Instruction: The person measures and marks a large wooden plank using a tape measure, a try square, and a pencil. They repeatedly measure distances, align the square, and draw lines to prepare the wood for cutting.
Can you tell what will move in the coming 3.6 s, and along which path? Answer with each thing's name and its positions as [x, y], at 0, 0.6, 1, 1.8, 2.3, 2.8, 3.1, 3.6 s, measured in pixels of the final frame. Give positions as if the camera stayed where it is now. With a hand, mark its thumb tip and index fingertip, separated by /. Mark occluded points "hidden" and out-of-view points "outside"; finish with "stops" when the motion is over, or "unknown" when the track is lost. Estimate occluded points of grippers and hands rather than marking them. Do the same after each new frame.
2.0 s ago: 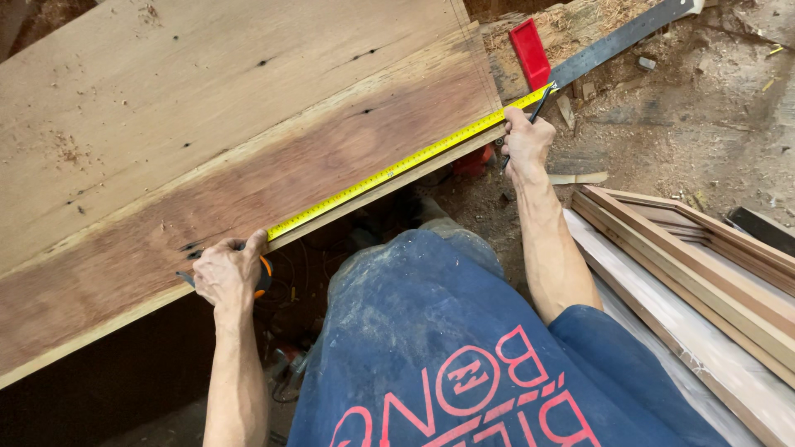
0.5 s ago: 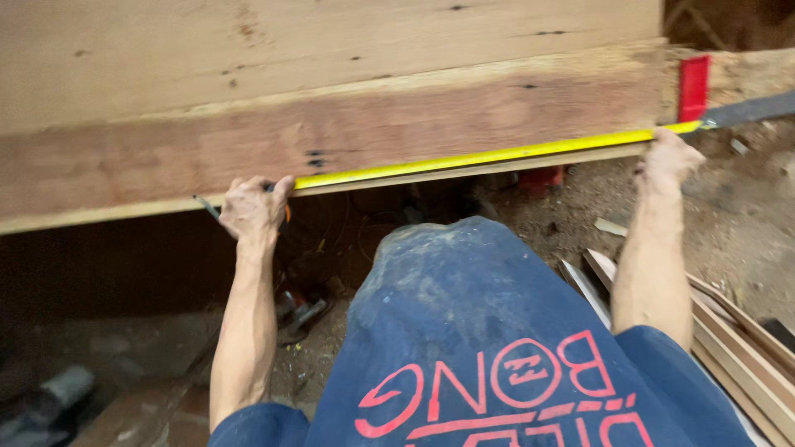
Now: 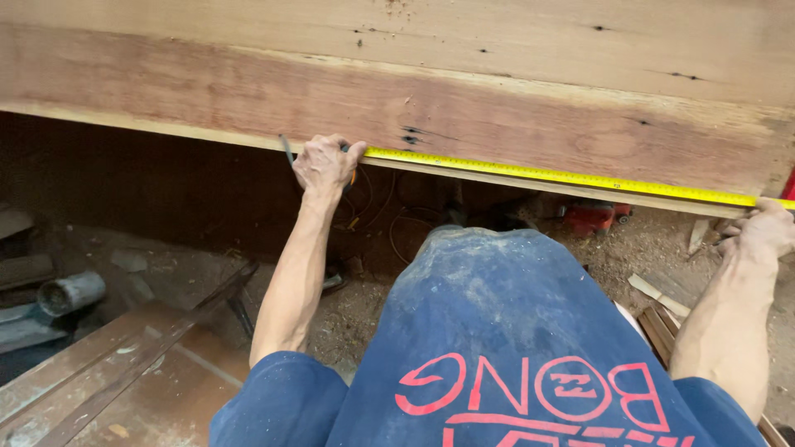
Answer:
orange and black tape measure with yellow blade: [347, 164] [335, 172] [327, 175] [328, 176] [333, 178] [351, 167] [360, 158] [328, 162]
black pencil: hidden [794, 211] [789, 214] [788, 216] [784, 214] [576, 134] [391, 126] [385, 127]
left hand: [364, 146]/[348, 144] [358, 147]/[333, 142] [355, 147]/[327, 139] [356, 147]/[327, 140] [360, 150]/[333, 143] [369, 149]/[347, 152] [370, 144]/[349, 144] [364, 142]/[359, 144]
right hand: [754, 196]/[754, 209] [758, 202]/[745, 212] [758, 202]/[745, 212] [757, 202]/[748, 217] [753, 203]/[741, 214] [558, 146]/[564, 154] [379, 144]/[394, 150] [378, 144]/[395, 145]

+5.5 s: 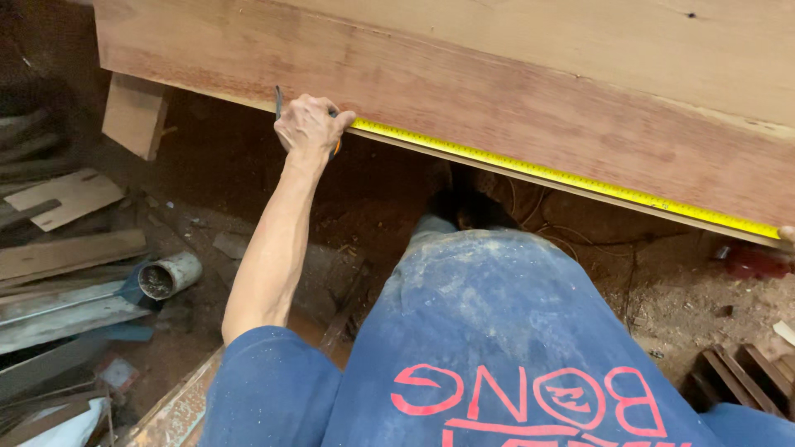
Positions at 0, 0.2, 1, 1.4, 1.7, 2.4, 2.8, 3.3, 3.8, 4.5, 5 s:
orange and black tape measure with yellow blade: [333, 134] [333, 129] [317, 136] [297, 131] [167, 89] [121, 82] [95, 68] stops
black pencil: hidden hidden [381, 101] [386, 99] [398, 102] [435, 113] [220, 58] [117, 44] stops
left hand: [351, 117]/[335, 113] [352, 117]/[334, 112] [357, 114]/[344, 112] [328, 109]/[319, 110] [178, 74]/[166, 76] [104, 58]/[94, 59] [104, 57]/[95, 55] [109, 56]/[92, 57] stops
right hand: [744, 223]/[758, 241] [728, 201]/[748, 218] [371, 124]/[389, 126] [381, 123]/[395, 123] [389, 122]/[405, 129] [416, 138]/[420, 148] [201, 57]/[212, 78] [101, 53]/[103, 46] stops

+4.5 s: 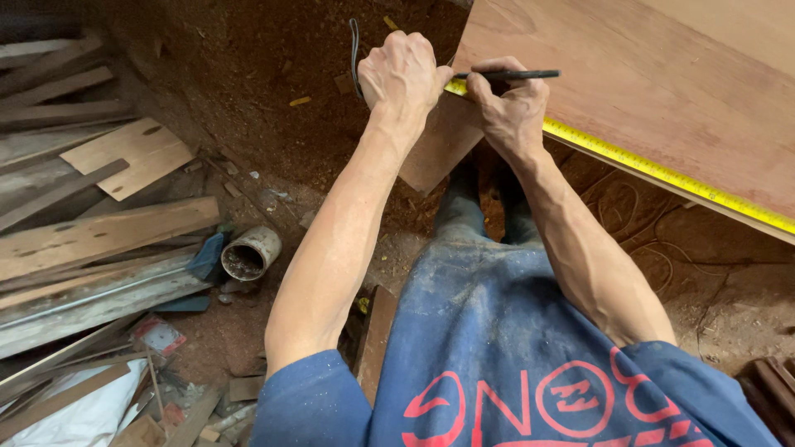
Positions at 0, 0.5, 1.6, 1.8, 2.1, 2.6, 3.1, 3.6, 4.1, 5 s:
orange and black tape measure with yellow blade: [425, 82] [424, 81] [403, 114] [430, 152] [628, 243] outside outside outside outside outside
black pencil: [509, 75] [510, 74] [726, 209] [772, 236] outside outside outside outside outside outside
left hand: [447, 70]/[412, 65] [448, 69]/[413, 61] [460, 91]/[435, 76] [498, 148]/[474, 114] [685, 232]/[656, 221] outside outside outside outside outside
right hand: [472, 74]/[475, 69] [474, 74]/[474, 70] [675, 180]/[691, 198] [730, 197]/[722, 218] outside outside outside outside outside outside

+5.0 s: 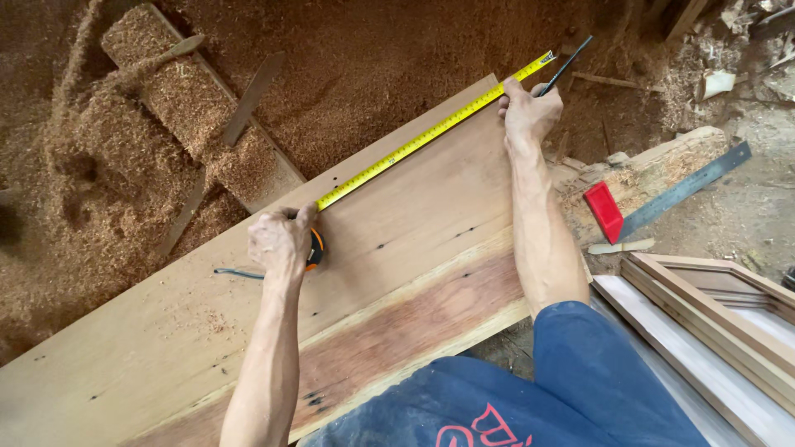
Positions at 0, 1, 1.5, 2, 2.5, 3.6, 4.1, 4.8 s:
orange and black tape measure with yellow blade: [312, 248] [312, 245] [312, 244] [311, 247] [233, 291] [219, 293] [220, 292] [229, 283]
black pencil: [563, 68] [560, 65] [559, 61] [558, 58] [563, 57] [567, 66] [566, 65] [440, 103]
left hand: [313, 208]/[298, 213] [312, 205]/[296, 211] [314, 205]/[297, 209] [311, 206]/[295, 212] [231, 251]/[217, 257] [224, 253]/[203, 258] [225, 252]/[204, 257] [228, 251]/[216, 255]
right hand: [512, 77]/[532, 93] [511, 78]/[530, 94] [511, 77]/[528, 93] [512, 77]/[528, 90] [514, 76]/[529, 87] [518, 79]/[536, 94] [518, 77]/[537, 94] [415, 124]/[431, 140]

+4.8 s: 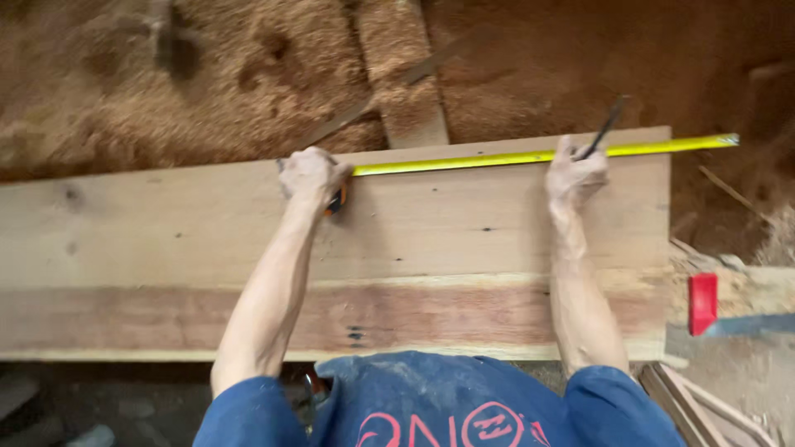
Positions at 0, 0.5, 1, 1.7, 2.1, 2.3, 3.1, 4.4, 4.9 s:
orange and black tape measure with yellow blade: [335, 196] [345, 187] [348, 183] [95, 216] [91, 210] [86, 213] [109, 198] outside outside
black pencil: [602, 129] [367, 129] [375, 125] [423, 128] [392, 127] [298, 130] [121, 152] hidden hidden
left hand: [350, 169]/[336, 167] [352, 163]/[333, 161] [343, 164]/[331, 162] [93, 190]/[81, 188] [87, 188]/[77, 187] [87, 188]/[74, 186] [88, 181]/[91, 182] outside outside
right hand: [567, 137]/[573, 158] [372, 158]/[381, 162] [380, 160]/[388, 157] [418, 163]/[429, 172] [388, 158]/[395, 167] [301, 158]/[303, 163] [130, 180]/[143, 178] unknown

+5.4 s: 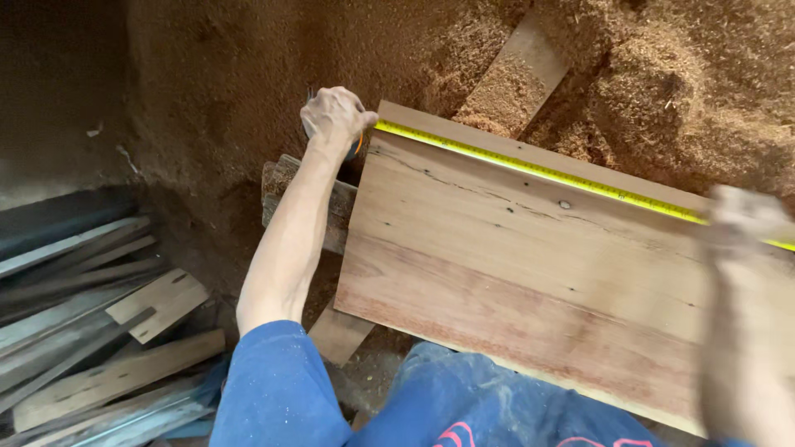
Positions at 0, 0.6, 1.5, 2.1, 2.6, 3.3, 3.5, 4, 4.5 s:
orange and black tape measure with yellow blade: [353, 143] [361, 128] [365, 128] [364, 125] [368, 233] [560, 377] [624, 395] outside outside
black pencil: hidden [422, 109] [421, 113] [421, 110] [653, 275] [727, 387] [742, 410] outside outside
left hand: [375, 117]/[358, 110] [377, 116]/[354, 108] [380, 116]/[351, 103] [379, 114]/[354, 102] [405, 210]/[397, 212] [604, 358]/[582, 355] [668, 373]/[649, 372] outside outside

